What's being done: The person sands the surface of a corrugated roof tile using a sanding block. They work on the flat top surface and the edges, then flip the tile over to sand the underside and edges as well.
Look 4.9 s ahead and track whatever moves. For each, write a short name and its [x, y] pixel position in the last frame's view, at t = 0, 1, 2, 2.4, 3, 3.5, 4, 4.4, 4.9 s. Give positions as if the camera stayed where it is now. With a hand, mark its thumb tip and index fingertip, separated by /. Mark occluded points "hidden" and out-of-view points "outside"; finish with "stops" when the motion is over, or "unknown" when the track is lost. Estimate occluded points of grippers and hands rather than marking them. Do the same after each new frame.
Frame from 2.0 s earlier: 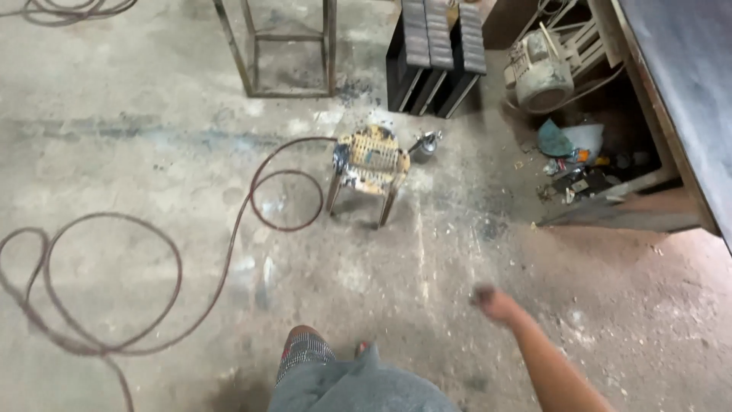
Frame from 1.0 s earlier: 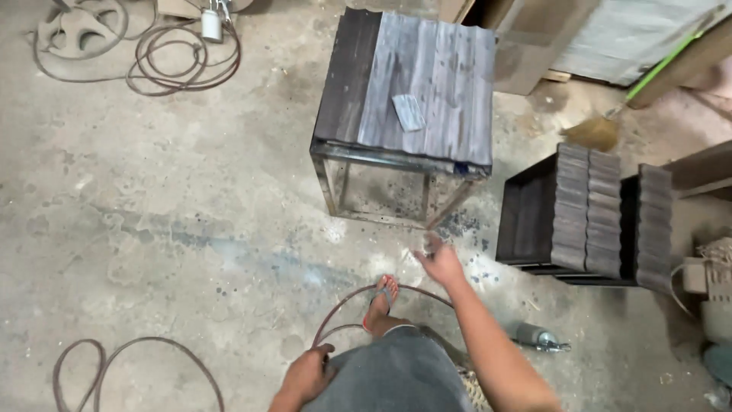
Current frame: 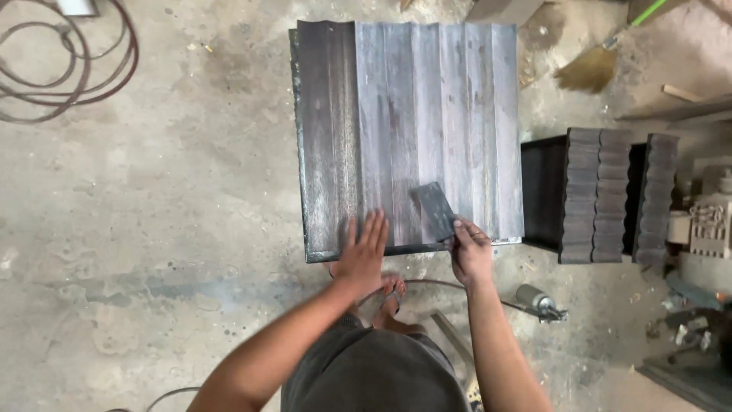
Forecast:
blue-gray folded sandpaper: [435, 211] [358, 230] [352, 170] [353, 142] [354, 198] [352, 199] [355, 224] [342, 141] [344, 145]
left hand: [397, 276]/[388, 222] [403, 247]/[363, 213] [400, 188]/[360, 151] [400, 162]/[362, 125] [398, 217]/[361, 178] [382, 241]/[371, 188] [377, 241]/[367, 213] [369, 153]/[351, 128] [368, 151]/[352, 124]
right hand: [455, 222]/[453, 216] [423, 149]/[438, 121] stops

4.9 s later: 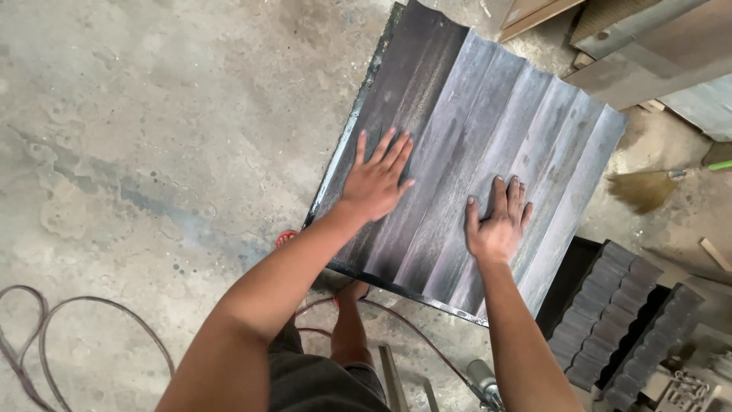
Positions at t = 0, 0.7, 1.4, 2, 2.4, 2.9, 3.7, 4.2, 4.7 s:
blue-gray folded sandpaper: [392, 156] [399, 139] [400, 143] [394, 130] [391, 125] [393, 123] [410, 108] [403, 144] [361, 241]
left hand: [414, 176]/[412, 138] [423, 170]/[418, 130] [424, 171]/[419, 135] [415, 163]/[409, 126] [414, 160]/[408, 121] [414, 155]/[408, 118] [437, 146]/[428, 108] [425, 174]/[418, 136] [385, 263]/[378, 223]

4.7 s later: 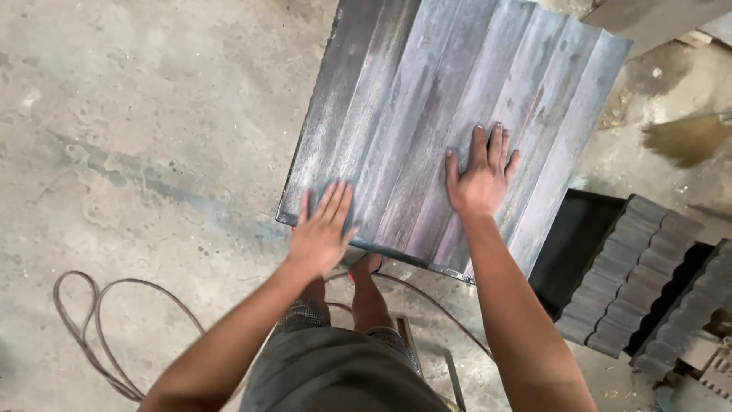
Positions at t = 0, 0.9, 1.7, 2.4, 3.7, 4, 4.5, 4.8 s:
blue-gray folded sandpaper: [336, 205] [386, 48] [394, 7] [398, 28] [354, 150] [341, 193] [314, 273] [332, 209]
left hand: [361, 225]/[353, 186] [415, 81]/[403, 42] [424, 44]/[412, 2] [423, 52]/[417, 13] [379, 180]/[371, 138] [369, 216]/[359, 178] [300, 284]/[312, 267] [326, 196]/[326, 176]
right hand: [447, 154]/[477, 129] [450, 154]/[480, 130] [449, 153]/[479, 130] [449, 153]/[481, 130] [449, 153]/[480, 129] [448, 154]/[479, 129] [411, 191]/[437, 159] [338, 228]/[343, 203]

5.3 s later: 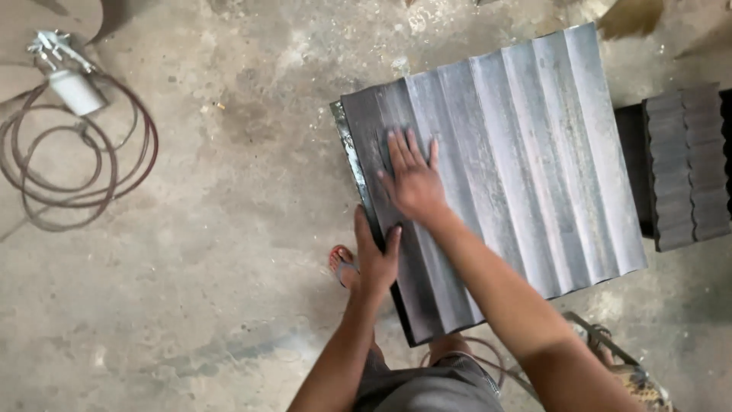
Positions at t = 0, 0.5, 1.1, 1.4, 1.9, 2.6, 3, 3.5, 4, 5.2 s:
blue-gray folded sandpaper: [400, 154] [388, 120] [387, 116] [400, 107] [397, 119] [396, 110] [388, 120] [392, 118] [385, 109] [410, 168]
right hand: [379, 175]/[390, 136] [368, 144]/[376, 105] [366, 141]/[372, 102] [371, 136]/[379, 98] [373, 138]/[379, 102] [376, 138]/[378, 102] [374, 141]/[376, 104] [376, 138]/[377, 103] [372, 130]/[373, 95] [389, 183]/[394, 148]

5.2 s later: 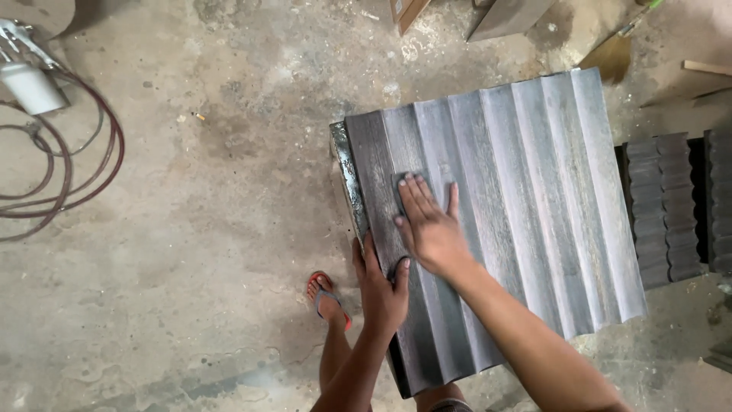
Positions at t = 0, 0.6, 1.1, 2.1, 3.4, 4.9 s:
blue-gray folded sandpaper: [415, 197] [403, 127] [416, 209] [439, 289] [403, 299] [421, 348]
left hand: [404, 256]/[365, 229] [403, 262]/[366, 235] [400, 258]/[366, 231] [398, 250]/[371, 223] [419, 326]/[412, 285] [455, 351]/[420, 319]
right hand: [392, 212]/[399, 175] [371, 160]/[388, 120] [392, 236]/[403, 193] [426, 314]/[426, 275] [500, 226]/[511, 193] [501, 231]/[509, 193]

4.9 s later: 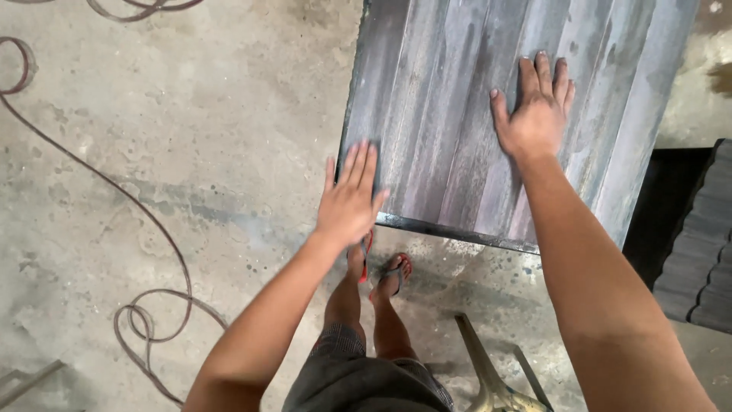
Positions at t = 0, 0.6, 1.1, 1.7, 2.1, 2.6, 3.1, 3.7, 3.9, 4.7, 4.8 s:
blue-gray folded sandpaper: [361, 167] [364, 110] [364, 100] [366, 97] [368, 110] [372, 98] [372, 105] [370, 119] [375, 76] [354, 220] [357, 191]
left hand: [391, 184]/[374, 144] [389, 132]/[373, 93] [387, 124]/[373, 87] [387, 125]/[376, 86] [390, 135]/[385, 96] [392, 124]/[374, 80] [393, 124]/[375, 80] [401, 134]/[373, 88] [407, 105]/[379, 57] [385, 235]/[358, 187] [389, 206]/[363, 161]

